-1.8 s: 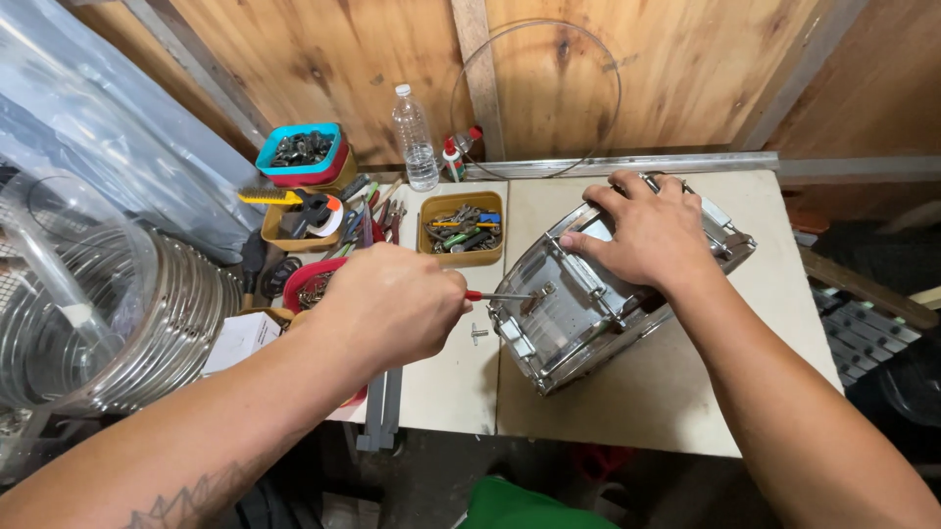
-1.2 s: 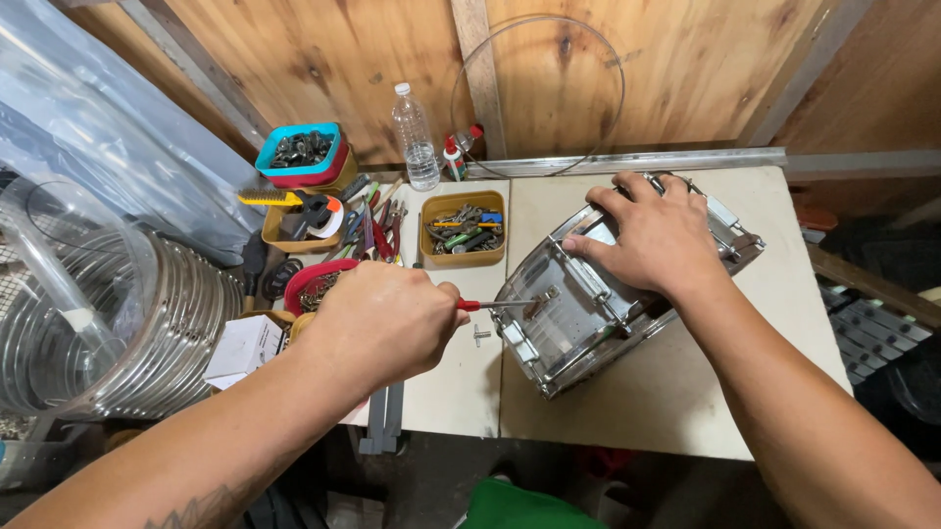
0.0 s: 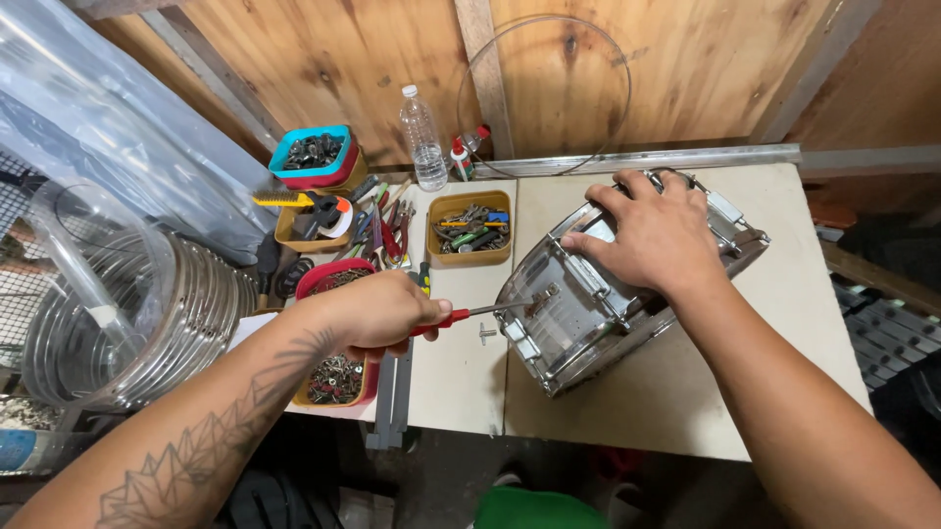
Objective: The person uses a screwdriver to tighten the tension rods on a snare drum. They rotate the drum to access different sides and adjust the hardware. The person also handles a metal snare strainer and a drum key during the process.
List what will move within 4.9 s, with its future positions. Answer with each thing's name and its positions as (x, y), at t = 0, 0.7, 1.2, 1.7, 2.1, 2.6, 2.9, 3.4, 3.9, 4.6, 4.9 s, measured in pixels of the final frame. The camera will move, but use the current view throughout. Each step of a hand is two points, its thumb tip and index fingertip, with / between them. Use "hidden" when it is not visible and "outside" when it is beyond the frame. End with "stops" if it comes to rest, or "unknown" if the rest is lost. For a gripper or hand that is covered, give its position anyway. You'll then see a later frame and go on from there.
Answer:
left hand: (442, 310)/(430, 340) (416, 342)/(420, 319) (410, 317)/(419, 317) (415, 322)/(418, 326) (409, 330)/(419, 323) (418, 327)/(428, 319) (422, 323)/(430, 320) (441, 335)/(441, 332) (437, 334)/(453, 311) (434, 330)/(428, 335) (434, 328)/(429, 333)

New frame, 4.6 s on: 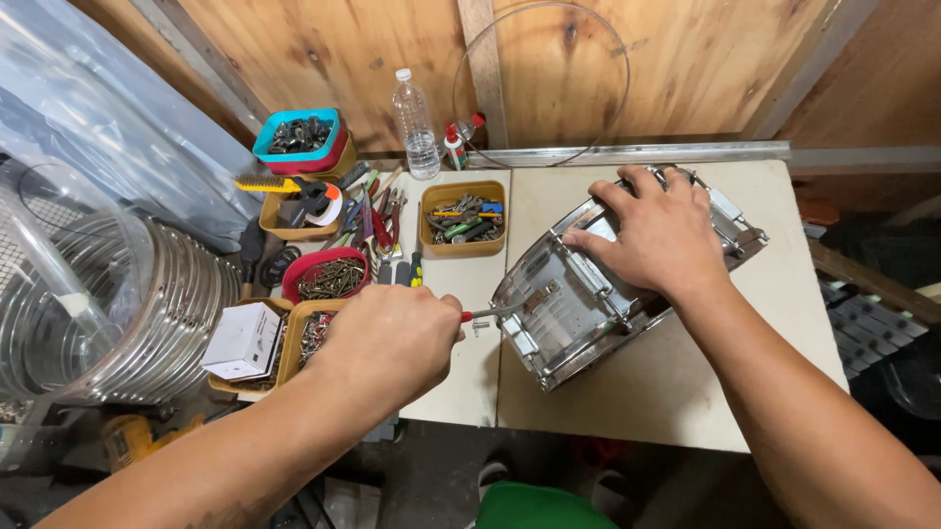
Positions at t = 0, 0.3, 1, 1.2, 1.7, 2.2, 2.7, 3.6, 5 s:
red-handled screwdriver: (466, 316) (466, 315) (463, 316) (462, 320) (458, 317) (446, 302) (460, 307) (462, 302) (472, 315)
left hand: (435, 326)/(428, 331) (434, 324)/(429, 328) (440, 334)/(426, 330) (452, 330)/(428, 332) (455, 320)/(426, 342) (431, 337)/(423, 315) (427, 333)/(433, 304) (425, 325)/(429, 303) (458, 317)/(429, 329)

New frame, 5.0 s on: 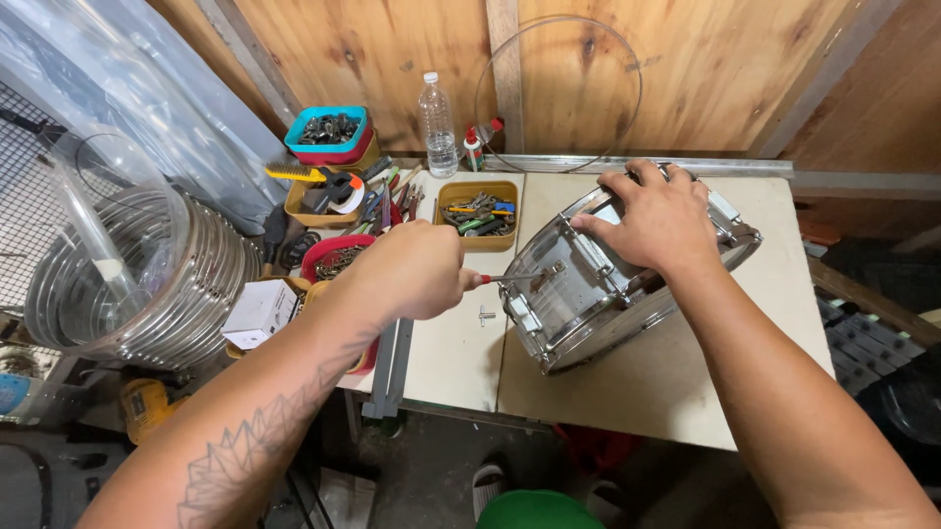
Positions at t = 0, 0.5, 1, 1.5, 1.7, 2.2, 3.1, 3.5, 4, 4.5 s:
chrome snare drum: (628, 270) (628, 270) (627, 268) (626, 268) (627, 268) (626, 267) (659, 309) (675, 357) (660, 329) (658, 325)
red-handled screwdriver: (484, 279) (482, 277) (486, 282) (486, 276) (485, 274) (485, 272) (486, 311) (521, 337) (531, 339) (537, 341)
left hand: (472, 279)/(443, 290) (460, 295)/(455, 274) (471, 271)/(447, 287) (479, 278)/(466, 278) (477, 273)/(466, 274) (474, 275)/(459, 277) (505, 325)/(505, 328) (544, 339)/(549, 355) (562, 349)/(551, 349) (556, 356)/(550, 349)
right hand: (575, 216)/(602, 183) (578, 216)/(603, 183) (576, 216)/(603, 181) (575, 214)/(602, 180) (577, 215)/(602, 181) (577, 215)/(602, 182) (668, 267)/(708, 225) (679, 434)/(743, 407) (637, 434)/(678, 425) (676, 420)/(710, 405)

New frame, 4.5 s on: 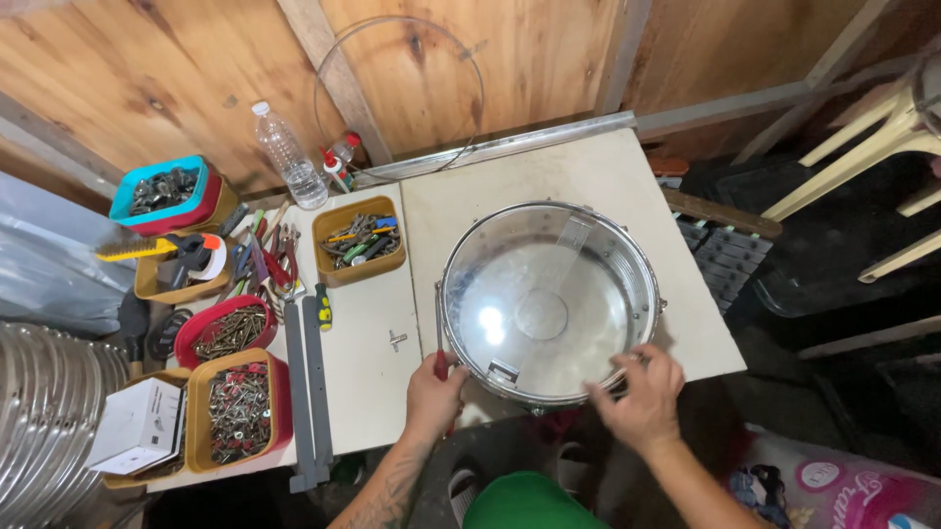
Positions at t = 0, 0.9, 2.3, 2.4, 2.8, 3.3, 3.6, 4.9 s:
chrome snare drum: (548, 304) (579, 265) (561, 260) stops
red-handled screwdriver: (441, 357) (450, 296) (433, 436) (430, 438) (424, 437) (401, 453) (397, 453) (417, 424)
left hand: (462, 366)/(458, 359) (486, 310)/(468, 293) (441, 459)/(441, 443) (440, 461)/(438, 444) (430, 462)/(431, 448) (410, 473)/(411, 460) (405, 474)/(406, 461) (418, 454)/(411, 425)
right hand: (588, 388)/(614, 362) (632, 332)/(634, 346) (549, 379)/(568, 379) (547, 379)/(567, 387) (535, 375)/(538, 386) (533, 363)/(512, 375) (521, 368)/(512, 376) (561, 365)/(573, 361)

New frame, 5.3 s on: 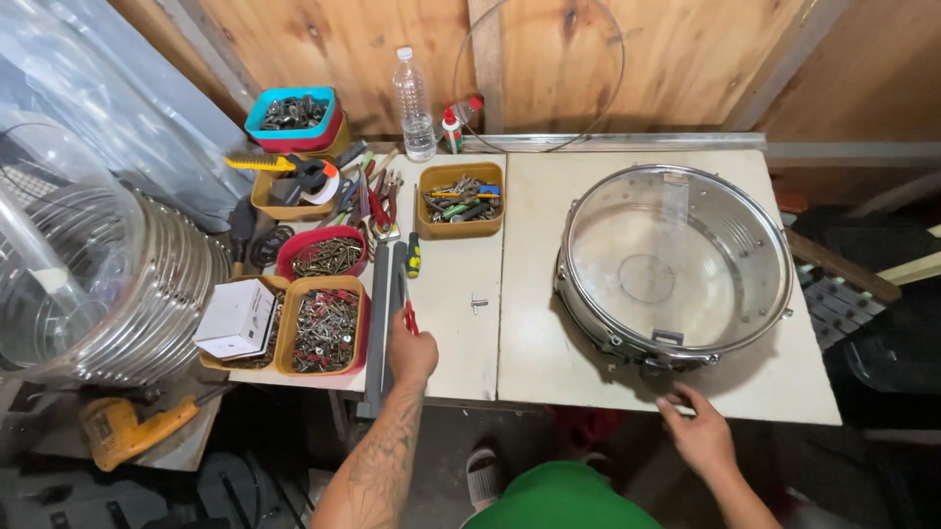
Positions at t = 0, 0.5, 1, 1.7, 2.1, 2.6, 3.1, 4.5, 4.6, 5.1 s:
red-handled screwdriver: (407, 309) (411, 229) (421, 230) stops
green and yellow screwdriver: (413, 240) (410, 235) (407, 231) (412, 275) (509, 378) (549, 335) (541, 305) (505, 353) (505, 352) (493, 334)
left hand: (418, 336)/(408, 308) (425, 259)/(422, 238) (416, 248)/(403, 243) (404, 294)/(407, 292) (488, 421)/(499, 400) (518, 388)/(511, 345) (497, 367)/(483, 321) (465, 397)/(462, 359) (462, 393)/(460, 357) (441, 353)/(438, 333)

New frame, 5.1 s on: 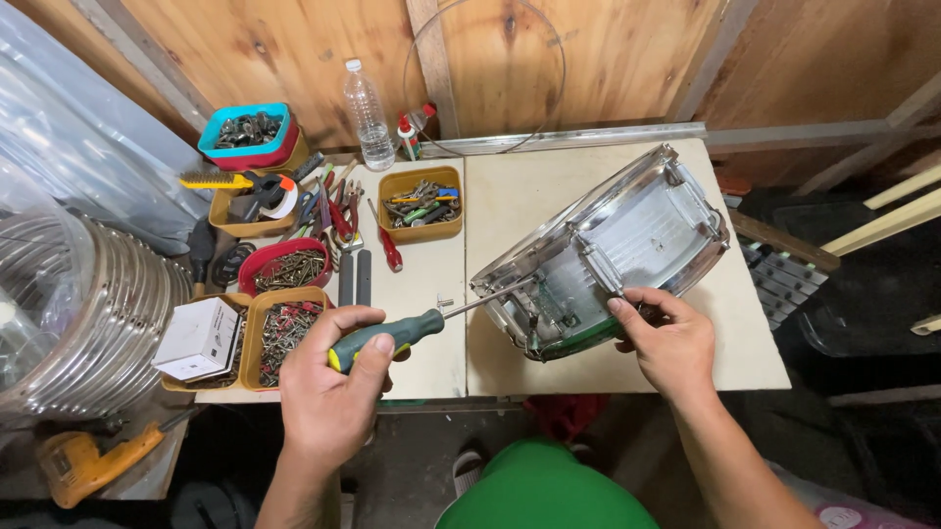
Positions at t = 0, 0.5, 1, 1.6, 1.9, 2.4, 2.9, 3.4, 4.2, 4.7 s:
chrome snare drum: (603, 254) (602, 253) (603, 254) (603, 254) (602, 254) (603, 257) (604, 258) (615, 260) (619, 265) (622, 270)
green and yellow screwdriver: (437, 319) (432, 317) (432, 316) (439, 319) (447, 317) (460, 311) (465, 312) (473, 306) (494, 302) (492, 316)
left hand: (383, 338)/(382, 321) (372, 329)/(374, 317) (373, 330)/(375, 318) (389, 345)/(385, 320) (408, 359)/(409, 327) (440, 341)/(429, 330) (455, 335)/(428, 339) (455, 336)/(435, 311) (455, 342)/(476, 309) (453, 349)/(474, 329)
right hand: (615, 300)/(622, 295) (615, 299)/(622, 297) (615, 300)/(623, 295) (614, 300)/(622, 297) (613, 301)/(621, 297) (613, 306)/(620, 307) (614, 309)/(620, 308) (626, 317)/(632, 318) (629, 331)/(636, 329) (633, 340)/(642, 338)

